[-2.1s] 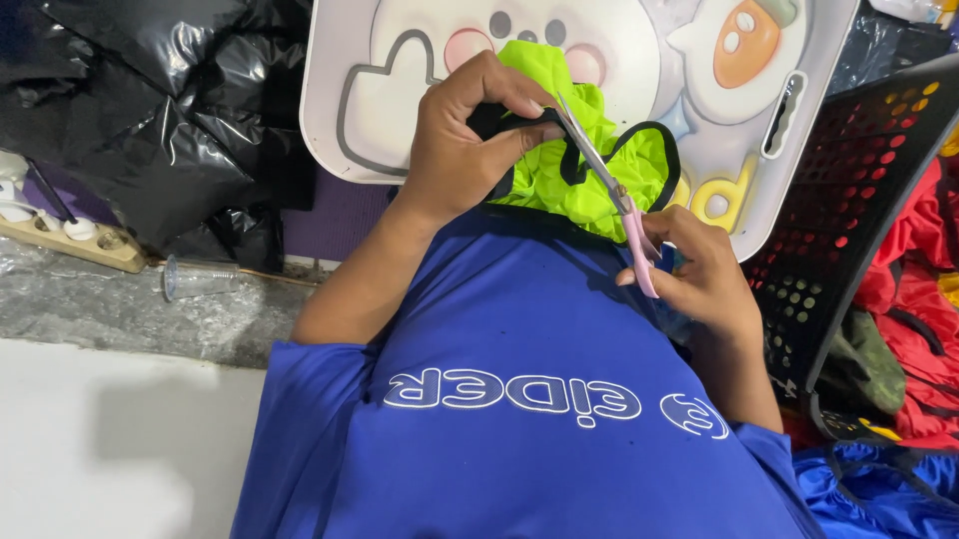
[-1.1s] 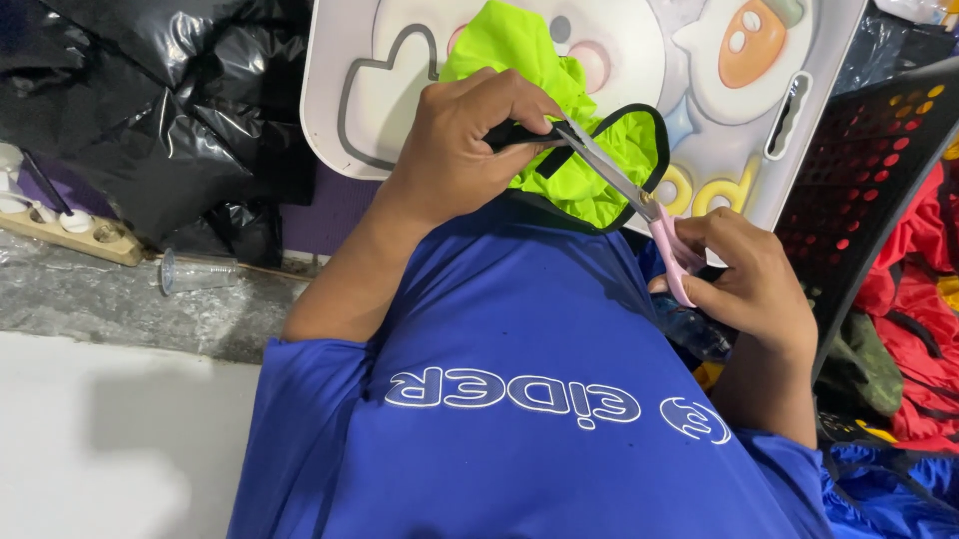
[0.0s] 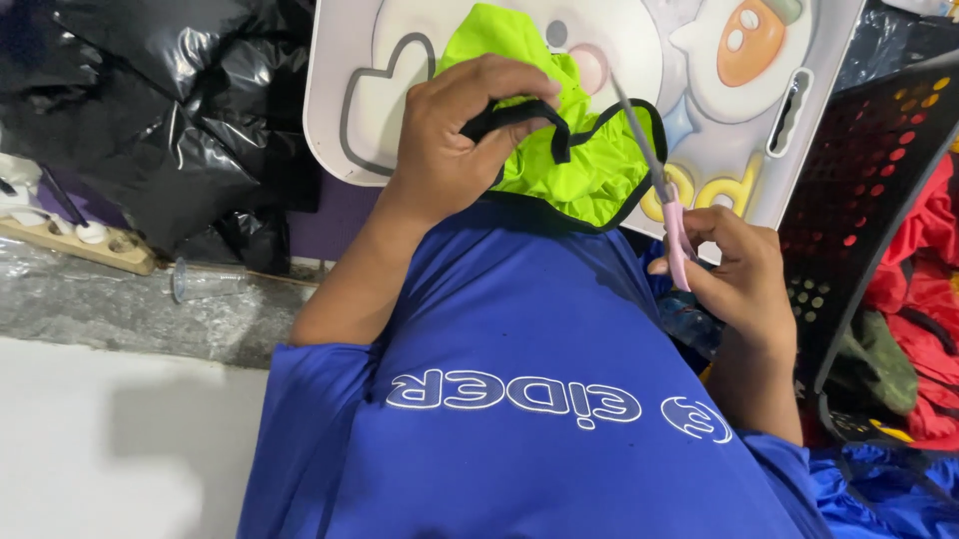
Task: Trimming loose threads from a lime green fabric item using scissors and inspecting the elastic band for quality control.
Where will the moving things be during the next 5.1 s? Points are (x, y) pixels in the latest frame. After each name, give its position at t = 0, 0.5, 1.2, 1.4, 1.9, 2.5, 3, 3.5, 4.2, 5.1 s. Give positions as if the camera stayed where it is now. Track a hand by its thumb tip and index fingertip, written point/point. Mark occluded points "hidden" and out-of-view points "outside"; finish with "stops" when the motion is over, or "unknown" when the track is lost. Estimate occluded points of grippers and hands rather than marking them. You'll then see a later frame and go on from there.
lime green fabric cover with black elastic trim: (560, 129) (571, 135) (582, 131) (579, 128) (584, 132) (587, 99) (597, 108) (597, 108) (627, 87) (620, 97)
pink-handled scissors: (665, 192) (757, 117) (746, 118) (747, 117) (740, 123) (797, 126) stops
left hand: (551, 125)/(553, 91) (524, 96)/(539, 80) (528, 105)/(505, 106) (522, 104)/(507, 112) (552, 112)/(531, 121) (562, 143)/(578, 130) (578, 149)/(554, 35) (587, 208)/(617, 183) (576, 156)/(575, 90) (575, 148)/(599, 92)
right hand: (651, 263)/(675, 233) (727, 185)/(752, 172) (731, 178)/(750, 174) (731, 177)/(748, 177) (725, 173)/(743, 175) (579, 167)/(615, 137) (620, 137)/(644, 156) (618, 136)/(649, 118) (591, 152)/(610, 174) (587, 163)/(594, 143)

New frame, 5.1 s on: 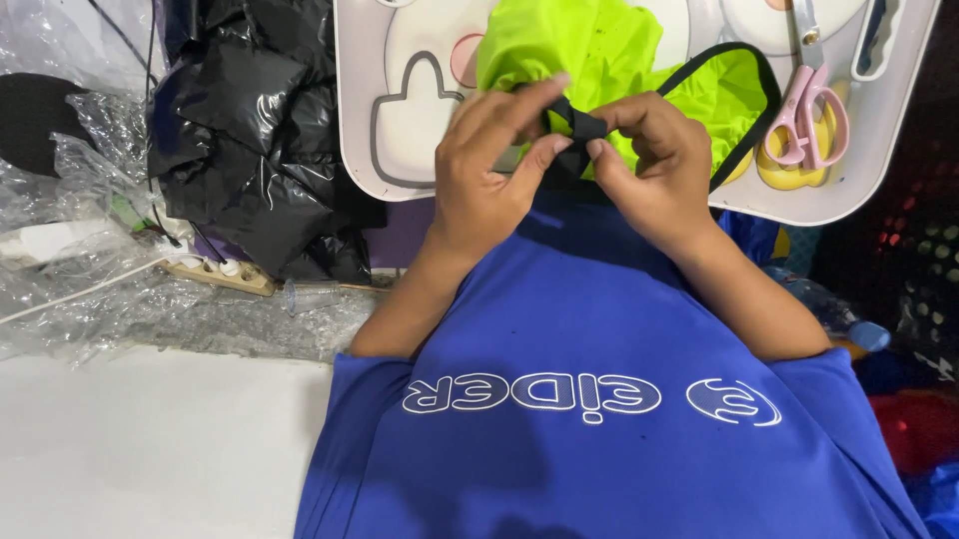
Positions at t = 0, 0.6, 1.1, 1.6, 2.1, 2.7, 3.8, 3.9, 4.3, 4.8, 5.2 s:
lime green fabric cover with black elastic trim: (607, 78) (593, 97) (575, 111) (575, 119) (590, 121) (584, 132) (527, 117) stops
pink-handled scissors: (811, 69) (811, 69) (811, 69) (811, 69) (811, 69) (791, 65) (598, 170) (595, 171) (597, 165) (603, 178) (606, 174)
left hand: (566, 142)/(565, 84) (553, 127)/(552, 120) (549, 130)/(541, 149) (552, 117)/(548, 134) (564, 132)/(556, 112) (559, 130)/(537, 121) (539, 117)/(514, 132) (537, 114)/(515, 130) (536, 109)/(518, 122) (529, 113)/(518, 122) (522, 120)/(521, 123)
right hand: (595, 150)/(596, 129) (593, 153)/(593, 129) (582, 141)/(588, 122) (596, 154)/(592, 158) (626, 135)/(606, 127) (775, 136)/(810, 111) (601, 251)/(637, 194) (597, 249)/(628, 198) (600, 240)/(627, 198) (601, 257)/(635, 202) (610, 240)/(637, 205)

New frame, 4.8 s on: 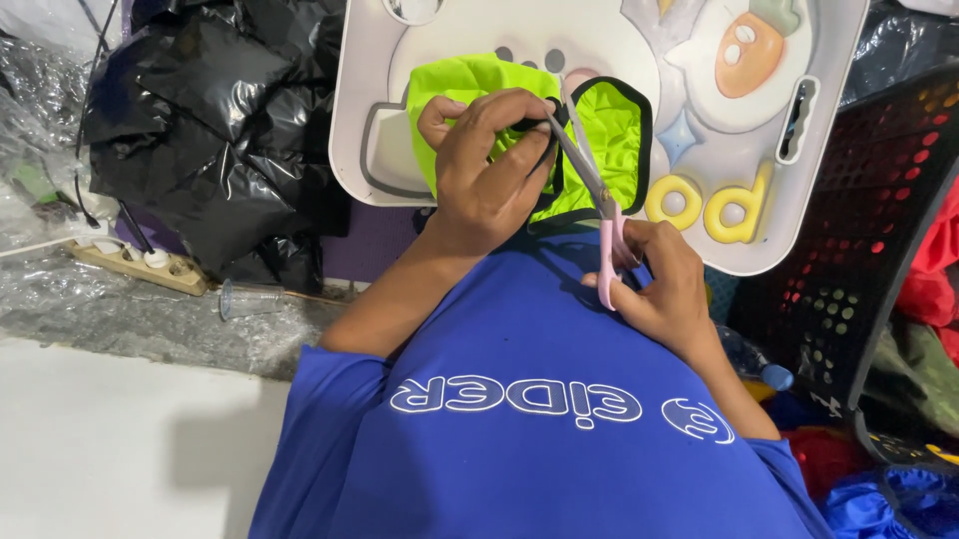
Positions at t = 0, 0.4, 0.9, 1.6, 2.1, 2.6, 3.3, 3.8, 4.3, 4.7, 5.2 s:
lime green fabric cover with black elastic trim: (554, 138) (553, 136) (554, 138) (556, 142) (557, 145) (564, 143) (571, 124) (578, 127) (585, 128) stops
pink-handled scissors: (607, 205) (608, 203) (611, 204) (615, 196) (746, 141) (750, 145) stops
left hand: (555, 135)/(554, 140) (549, 140)/(557, 141) (545, 129)/(540, 137) (554, 133)/(542, 132) (543, 130)/(533, 110) (546, 141)/(549, 117) (570, 180)/(577, 170) (551, 156)/(566, 154) (547, 153)/(554, 163) (542, 145)/(538, 162) (533, 138)/(536, 159)
right hand: (586, 280)/(621, 234) (594, 265)/(623, 236) (580, 276)/(614, 239) (585, 265)/(617, 232) (735, 211)/(755, 189) (732, 213)/(757, 187) (599, 182)/(622, 147) (610, 184)/(612, 193) (614, 177)/(632, 188) (636, 168)/(647, 177) (593, 183)/(614, 178)

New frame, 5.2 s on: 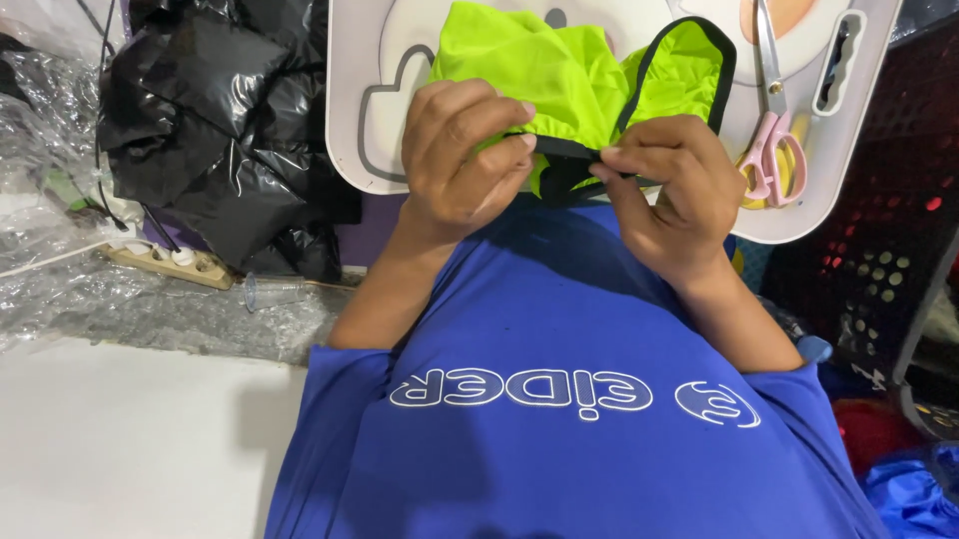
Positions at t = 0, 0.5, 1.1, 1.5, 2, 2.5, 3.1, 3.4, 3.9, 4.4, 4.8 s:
lime green fabric cover with black elastic trim: (578, 96) (579, 115) (590, 100) (587, 99) (602, 111) (574, 108) (564, 106) (564, 104) (565, 106) (563, 102) (577, 117)
left hand: (524, 119)/(525, 144) (486, 139)/(482, 93) (420, 56)/outside (554, 94)/(557, 74) (457, 102)/(457, 106) (312, 107)/(341, 74) (573, 173)/(583, 209) (536, 131)/(556, 145) (561, 156)/(545, 154) (518, 154)/(499, 140) (477, 139)/(473, 140)
right hand: (594, 163)/(613, 157) (654, 151)/(662, 115) (681, 120)/(706, 121) (614, 161)/(627, 164) (661, 151)/(680, 164) (743, 115)/(756, 126) (623, 163)/(652, 181) (614, 173)/(631, 190) (623, 158)/(619, 149) (657, 157)/(652, 147) (681, 127)/(679, 115)

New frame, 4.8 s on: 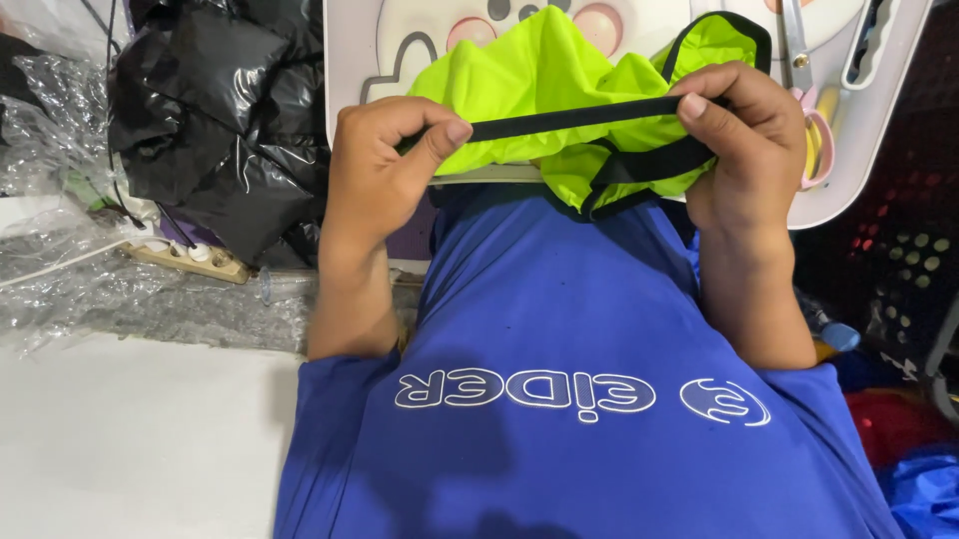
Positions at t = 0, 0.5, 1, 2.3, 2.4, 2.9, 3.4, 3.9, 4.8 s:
lime green fabric cover with black elastic trim: (572, 102) (560, 98) (564, 86) (559, 114) (560, 114) (576, 97) (557, 96) (556, 89) (520, 108)
left hand: (466, 131)/(462, 132) (505, 130)/(524, 113) (472, 111)/(450, 147) (427, 114)/(433, 116) (450, 115)/(449, 101) (505, 141)/(512, 121) (431, 129)/(414, 148) (415, 109)/(399, 100) (375, 177)/(382, 144)
right hand: (688, 107)/(685, 93) (658, 94)/(677, 54) (654, 92)/(655, 125) (670, 72)/(677, 65) (653, 79)/(656, 73) (584, 115)/(593, 116) (645, 99)/(644, 113) (659, 98)/(667, 93) (662, 84)/(682, 83)

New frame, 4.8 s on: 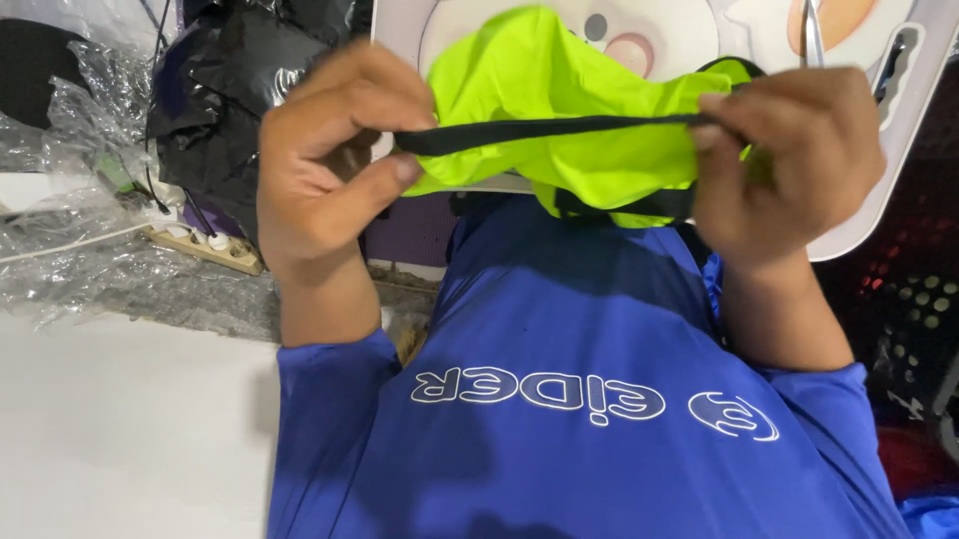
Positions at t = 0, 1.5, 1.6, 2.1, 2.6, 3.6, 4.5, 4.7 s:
lime green fabric cover with black elastic trim: (562, 120) (598, 87) (584, 84) (565, 82) (570, 105) (710, 36) (661, 73) (664, 76)
left hand: (417, 174)/(430, 143) (454, 51)/(445, 64) (436, 58)/(428, 70) (406, 63)/(396, 78) (454, 82)/(453, 66) (643, 27)/outside outside outside
right hand: (697, 108)/(717, 107) (789, 76)/(781, 88) (786, 81)/(779, 100) (781, 91)/(777, 106) (738, 111)/(740, 106) (803, 52)/(824, 12) (851, 63)/(834, 55) (838, 58)/(821, 49)

